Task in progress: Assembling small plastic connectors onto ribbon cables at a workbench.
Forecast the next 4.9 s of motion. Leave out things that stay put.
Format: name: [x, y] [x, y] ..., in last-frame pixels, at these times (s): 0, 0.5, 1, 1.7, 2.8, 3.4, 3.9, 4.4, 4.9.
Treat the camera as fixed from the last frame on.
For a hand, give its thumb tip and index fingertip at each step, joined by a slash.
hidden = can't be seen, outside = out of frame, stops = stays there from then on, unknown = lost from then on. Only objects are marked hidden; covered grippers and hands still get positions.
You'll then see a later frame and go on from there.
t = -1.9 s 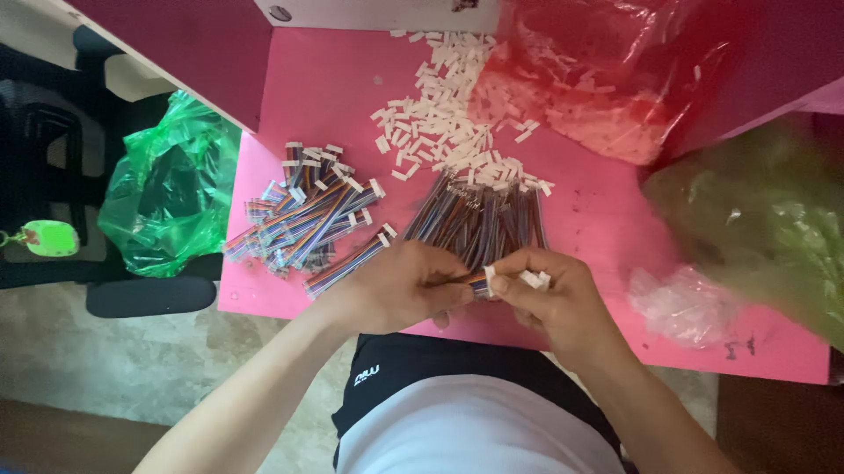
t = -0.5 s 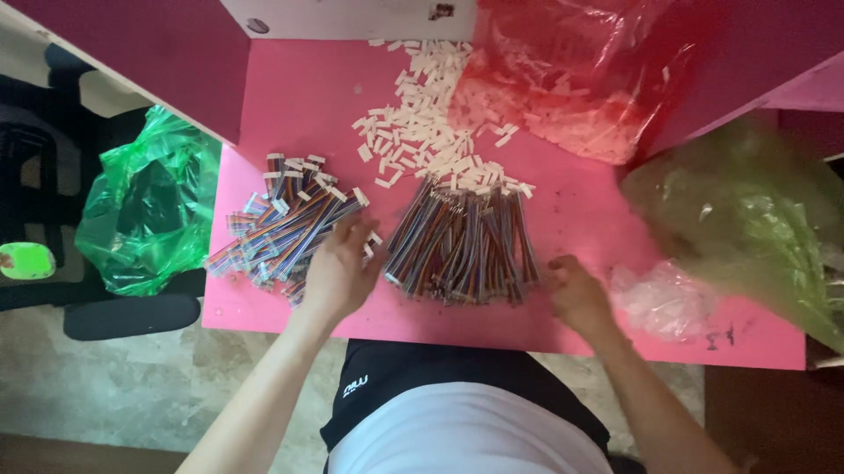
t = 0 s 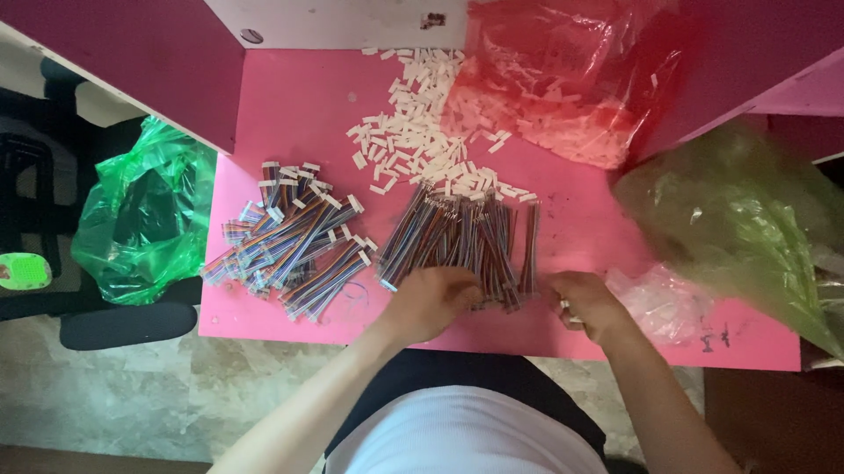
multicolored ribbon cable: [530, 248] [545, 242] [466, 242] [453, 326] [431, 327] [402, 328] [398, 323] stops
handful of small white plastic connectors: [568, 313] [569, 317] [525, 303] [545, 295] [533, 299] [544, 321] [541, 316] [529, 288] [520, 286]
left hand: [477, 293]/[477, 284] [493, 301]/[492, 295] [471, 232]/[486, 233] [486, 283]/[498, 288] [475, 294]/[487, 295] [462, 316]/[464, 326] [464, 313]/[463, 324] [464, 315]/[462, 324] [467, 305]/[466, 314]
right hand: [547, 280]/[550, 297] [551, 279]/[545, 285] [488, 299]/[490, 311] [516, 236]/[512, 278] [512, 267]/[492, 260] [506, 301]/[485, 291] [505, 297]/[484, 289] [498, 296]/[482, 288] [486, 292]/[481, 284]

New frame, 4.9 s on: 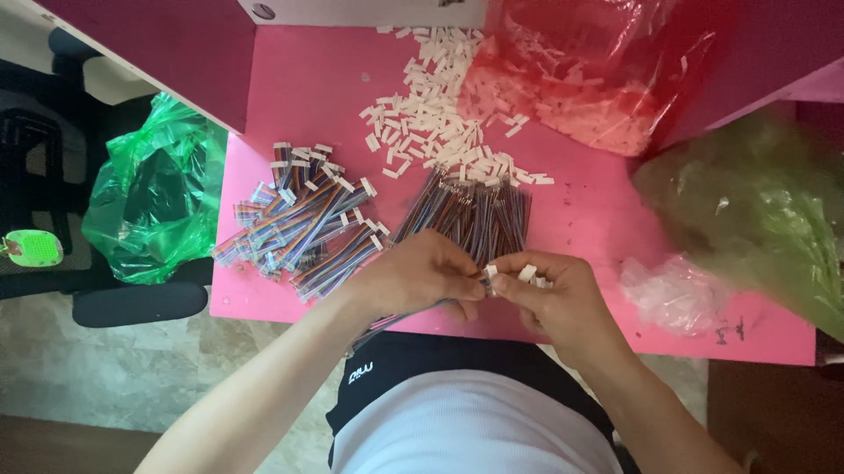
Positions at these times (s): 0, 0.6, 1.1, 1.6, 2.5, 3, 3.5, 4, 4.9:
multicolored ribbon cable: [411, 309] [415, 299] [422, 293] [376, 257] [348, 267] stops
multicolored ribbon cable: hidden hidden hidden hidden [497, 211] [497, 207] [470, 235] [465, 317] [460, 315]
handful of small white plastic connectors: [533, 276] [519, 281] [517, 281] hidden hidden hidden [541, 307] [554, 288] [553, 291]
left hand: [479, 294]/[476, 303] [471, 289]/[459, 301] [467, 297]/[450, 303] [412, 248]/[411, 244] [505, 264]/[513, 275] [498, 269]/[520, 256] [456, 196]/[475, 199] [504, 266]/[514, 275] [499, 266]/[511, 273]
right hand: [498, 281]/[492, 273] [487, 289]/[481, 281] [487, 288]/[480, 280] [545, 251]/[536, 249] [515, 273]/[509, 277] [513, 270]/[503, 277] [492, 300]/[493, 320] [527, 238]/[507, 249] [531, 240]/[526, 276]

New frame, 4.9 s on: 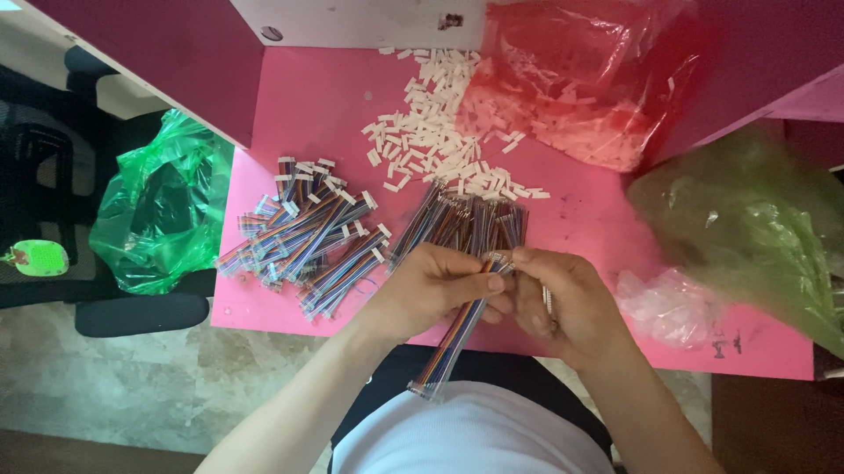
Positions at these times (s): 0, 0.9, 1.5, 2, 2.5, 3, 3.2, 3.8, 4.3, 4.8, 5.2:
multicolored ribbon cable: [458, 327] [442, 310] [435, 338] [423, 326] [421, 326] [420, 323] [418, 323] [412, 321] [412, 321] [411, 329] [418, 314]
handful of small white plastic connectors: [549, 303] [538, 298] [542, 313] [552, 328] [555, 328] [555, 326] [553, 326] [538, 297] [536, 291] [526, 294] [524, 295]
left hand: [495, 279]/[507, 285] [474, 266]/[486, 274] [483, 310]/[492, 321] [477, 316]/[474, 328] [479, 317]/[474, 332] [478, 314]/[475, 327] [478, 314]/[473, 327] [474, 309]/[470, 323] [472, 308]/[472, 320] [475, 310]/[471, 321] [466, 302]/[457, 320]
right hand: [526, 253]/[522, 288] [540, 253]/[497, 252] [509, 302]/[500, 288] [517, 306]/[500, 299] [518, 305]/[497, 301] [514, 299]/[500, 298] [513, 299]/[498, 295] [504, 299]/[491, 294] [498, 301]/[490, 296] [488, 298]/[481, 295] [485, 300]/[476, 292]

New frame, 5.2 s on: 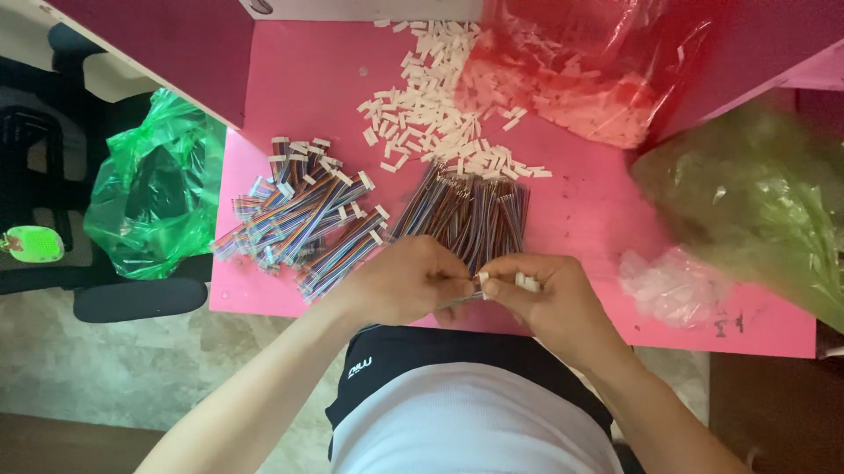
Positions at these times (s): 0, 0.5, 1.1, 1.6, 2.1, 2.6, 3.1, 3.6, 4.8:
multicolored ribbon cable: [419, 300] [428, 299] [426, 293] [429, 290] [357, 269] [348, 266] stops
multicolored ribbon cable: hidden hidden hidden hidden [521, 258] [526, 245] [482, 236] [473, 300] [463, 314]
handful of small white plastic connectors: [527, 282] [538, 271] [523, 279] [522, 276] [525, 284] [528, 292] [531, 299] hidden [556, 301]
left hand: [469, 289]/[459, 308] [461, 265]/[466, 280] [467, 286]/[463, 298] [470, 285]/[451, 301] [379, 249]/[382, 235] [476, 277]/[475, 270] [482, 228]/[496, 232] [504, 266]/[512, 273] [500, 272]/[511, 274]
right hand: [487, 288]/[479, 280] [501, 279]/[493, 272] [483, 284]/[480, 279] [485, 274]/[478, 270] [542, 258]/[538, 272] [522, 295]/[529, 303] [490, 305]/[491, 310] [539, 219]/[530, 258] [526, 235]/[527, 269]

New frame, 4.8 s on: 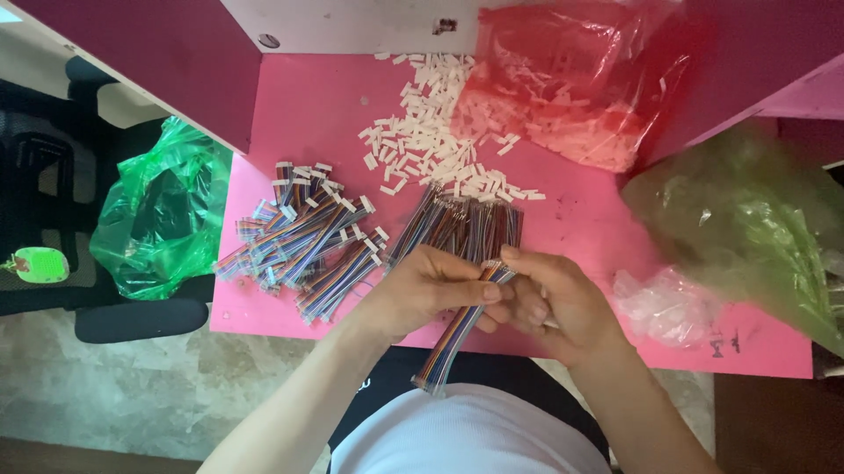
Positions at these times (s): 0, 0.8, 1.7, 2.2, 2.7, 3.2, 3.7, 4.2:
multicolored ribbon cable: [458, 329] [443, 316] [416, 332] [415, 329] [409, 334] [412, 334] [416, 309] [427, 299]
handful of small white plastic connectors: [549, 316] [533, 302] [550, 335] [551, 332] [539, 306] [535, 300] [525, 299] [528, 292]
left hand: [493, 288]/[504, 290] [476, 285]/[488, 292] [470, 322]/[470, 336] [474, 320]/[472, 331] [471, 322]/[469, 331] [469, 309]/[470, 325] [464, 303]/[459, 314] [471, 299]/[454, 308]
right hand: [518, 251]/[520, 285] [524, 275]/[495, 263] [513, 310]/[490, 302] [512, 305]/[489, 301] [500, 304]/[486, 297] [493, 299]/[486, 293] [485, 304]/[479, 297] [488, 291]/[480, 289]

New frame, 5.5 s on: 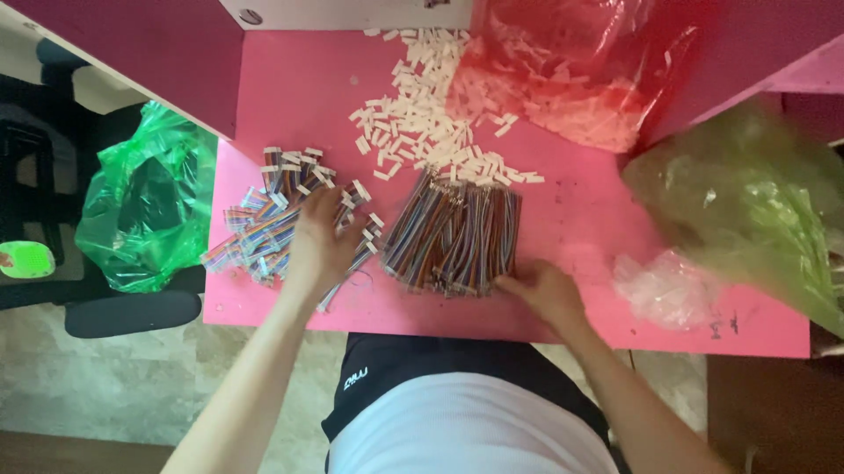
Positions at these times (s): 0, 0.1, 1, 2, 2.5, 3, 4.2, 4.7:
multicolored ribbon cable: [508, 237] [512, 246] [452, 240] [444, 320] [437, 313] [437, 312] [417, 333] [405, 328]
handful of small white plastic connectors: hidden hidden hidden [537, 292] [534, 297] [533, 300] [527, 321] [533, 319]
left hand: [355, 219]/[335, 190] [387, 228]/[369, 196] [438, 196]/[459, 194] [478, 284]/[491, 285] [477, 265]/[489, 276] [477, 268]/[488, 273] [471, 309]/[479, 319] [462, 317]/[462, 327]
right hand: [501, 280]/[516, 271] [495, 282]/[516, 282] [477, 312]/[477, 322] [512, 236]/[517, 277] [513, 236]/[513, 283] [516, 242]/[503, 271] [497, 294]/[479, 289] [505, 305]/[487, 294]

